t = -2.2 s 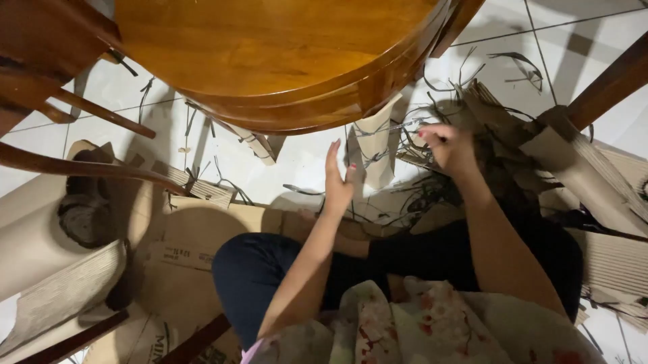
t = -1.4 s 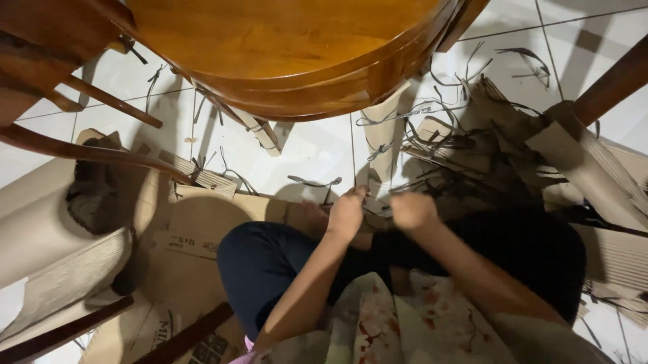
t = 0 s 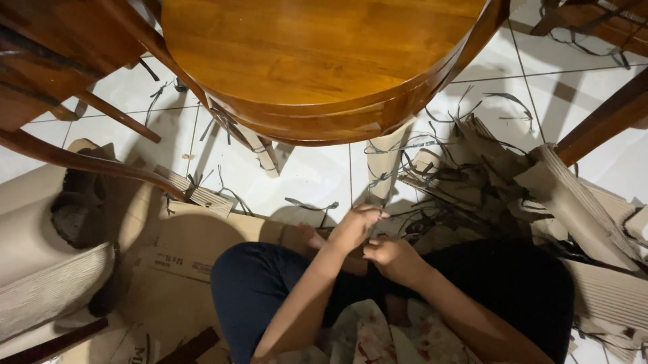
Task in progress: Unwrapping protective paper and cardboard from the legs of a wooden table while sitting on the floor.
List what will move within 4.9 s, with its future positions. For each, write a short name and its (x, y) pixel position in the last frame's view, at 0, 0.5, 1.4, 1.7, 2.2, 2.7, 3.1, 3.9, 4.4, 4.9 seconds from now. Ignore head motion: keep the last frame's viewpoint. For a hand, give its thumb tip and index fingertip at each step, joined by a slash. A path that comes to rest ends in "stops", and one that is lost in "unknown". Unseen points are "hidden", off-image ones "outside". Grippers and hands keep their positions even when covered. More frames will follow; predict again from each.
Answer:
dark plastic tie string: (377, 229) (375, 224) (372, 215) (371, 207) (366, 214) (369, 209) (371, 217) (372, 203) (385, 201) (386, 212)
left hand: (380, 219)/(388, 219) (373, 224)/(385, 218) (374, 208)/(374, 208) (373, 201)/(368, 199) (364, 208)/(359, 208) (344, 205)/(348, 199) (361, 207)/(356, 199) (331, 202)/(329, 194) (376, 207)/(376, 202) (381, 207)/(382, 202)
right hand: (369, 253)/(368, 256) (376, 230)/(381, 226) (373, 222)/(376, 218) (373, 215)/(366, 214) (369, 220)/(367, 220) (385, 207)/(386, 208) (371, 225)/(374, 220) (395, 198)/(403, 199) (395, 199)/(397, 200) (390, 212)/(390, 209)

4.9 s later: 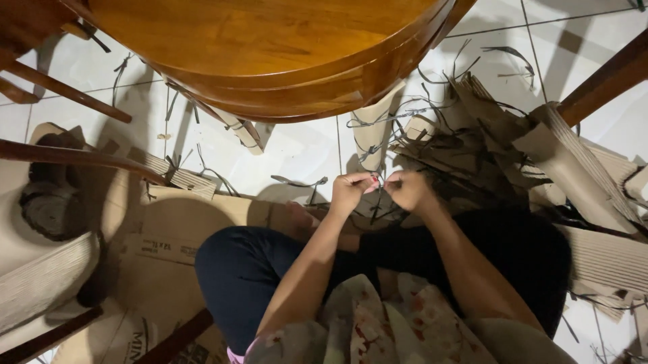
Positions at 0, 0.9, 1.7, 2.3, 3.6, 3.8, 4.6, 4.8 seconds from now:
left hand: (374, 179)/(375, 174) (379, 184)/(375, 176) (376, 179)/(371, 179) (373, 178)/(368, 175) (374, 179)/(374, 185) (375, 183)/(374, 188) (363, 180)/(361, 180) (353, 179)/(351, 179)
right hand: (384, 184)/(384, 181) (377, 178)/(378, 170) (378, 175)/(377, 172) (384, 180)/(374, 176) (377, 176)/(376, 174) (376, 177)/(375, 176) (380, 180)/(378, 175) (393, 173)/(388, 170)

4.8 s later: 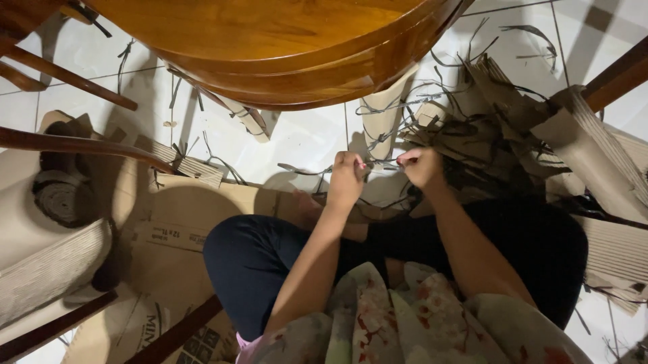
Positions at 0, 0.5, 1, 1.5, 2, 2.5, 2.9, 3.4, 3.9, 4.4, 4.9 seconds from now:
round wooden table: (287, 32) (287, 32) (287, 32) (287, 32) (287, 32) (287, 32) (287, 32) outside outside outside outside
left hand: (360, 165)/(358, 166) (355, 167)/(353, 169) (358, 175)/(358, 166) (388, 184)/(388, 174) (395, 186)/(397, 176) (387, 165)/(391, 158) (380, 173)/(379, 164) (262, 127)/(236, 122) (248, 119)/(227, 99) (246, 95)/(232, 68) (338, 169)/(321, 116)
right hand: (402, 159)/(397, 156) (413, 152)/(410, 152) (377, 171)/(392, 167) (416, 173)/(422, 168) (442, 135)/(445, 134) (454, 163)/(452, 161) (402, 151)/(409, 127) (354, 139)/(384, 118) (357, 128)/(371, 121) (351, 141)/(360, 134) (323, 148)/(334, 143)

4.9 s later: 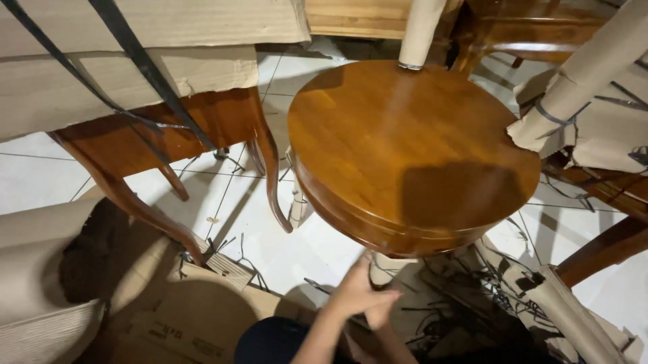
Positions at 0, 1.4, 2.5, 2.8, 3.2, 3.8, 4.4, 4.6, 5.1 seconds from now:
round wooden table: (413, 150) (423, 143) (414, 134) (411, 134) (398, 126) (403, 172) stops
curved brown cardboard sheet: hidden hidden hidden hidden hidden (422, 283) (422, 283) (424, 283) (458, 298)
left hand: (400, 292)/(388, 247) (355, 261)/(342, 247) (340, 234)/(307, 214) (334, 248)/(308, 229) (322, 224)/(296, 206) (393, 307)/(389, 285) (396, 325)/(395, 319) (401, 312)/(404, 300) (437, 286)/(437, 283)
right hand: (367, 273)/(375, 270) (447, 228)/(464, 207) (420, 263)/(444, 241) (420, 262)/(434, 248) (406, 258)/(424, 246) (401, 303)/(398, 294) (433, 284)/(436, 274) (420, 286)/(428, 279) (464, 275)/(464, 269)

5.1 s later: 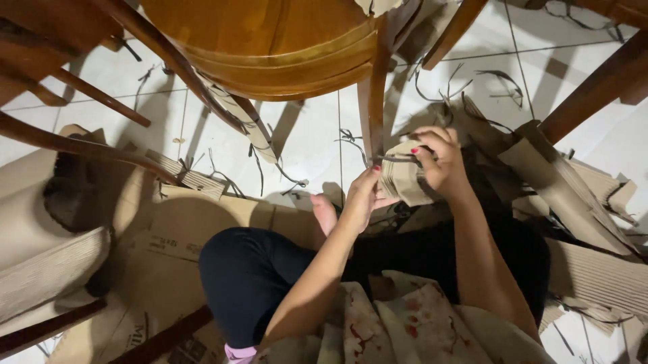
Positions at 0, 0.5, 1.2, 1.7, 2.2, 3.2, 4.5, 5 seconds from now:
curved brown cardboard sheet: (407, 174) (411, 170) (438, 154) (381, 137) (369, 134) (371, 119) stops
grey plastic tie string: hidden hidden hidden hidden hidden (431, 146) (391, 157) (352, 139)
left hand: (380, 165)/(388, 162) (389, 167)/(378, 135) (360, 179)/(350, 148) (374, 184)/(352, 136) (374, 155)/(353, 136) (364, 197)/(370, 188) (348, 164)/(340, 178) (364, 135)/(352, 129)
right hand: (414, 149)/(416, 142) (395, 216)/(397, 183) (443, 156)/(448, 155) (408, 143)/(404, 123) (395, 131)/(400, 122) (405, 154)/(405, 158) (438, 153)/(434, 154) (503, 131)/(498, 128)

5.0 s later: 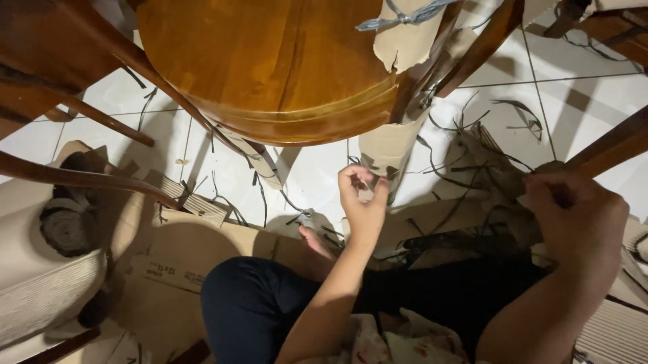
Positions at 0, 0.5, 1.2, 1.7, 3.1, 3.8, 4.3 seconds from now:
curved brown cardboard sheet: (388, 157) (395, 150) (387, 146) (384, 157) (388, 203) (391, 194) (401, 192)
grey plastic tie string: (367, 184) (388, 181) (372, 174) (357, 148) (357, 193) (393, 219) (407, 214)
left hand: (380, 180)/(368, 175) (396, 180)/(367, 140) (386, 172)/(365, 142) (363, 137)/(348, 126) (358, 171)/(350, 162) (395, 221)/(406, 224) (400, 209)/(417, 210)
right hand: (535, 187)/(530, 183) (427, 132)/(427, 128) (366, 141)/(379, 120) (359, 143)/(371, 122) (361, 195)/(391, 162) (392, 203)/(398, 180) (411, 206)/(413, 206)

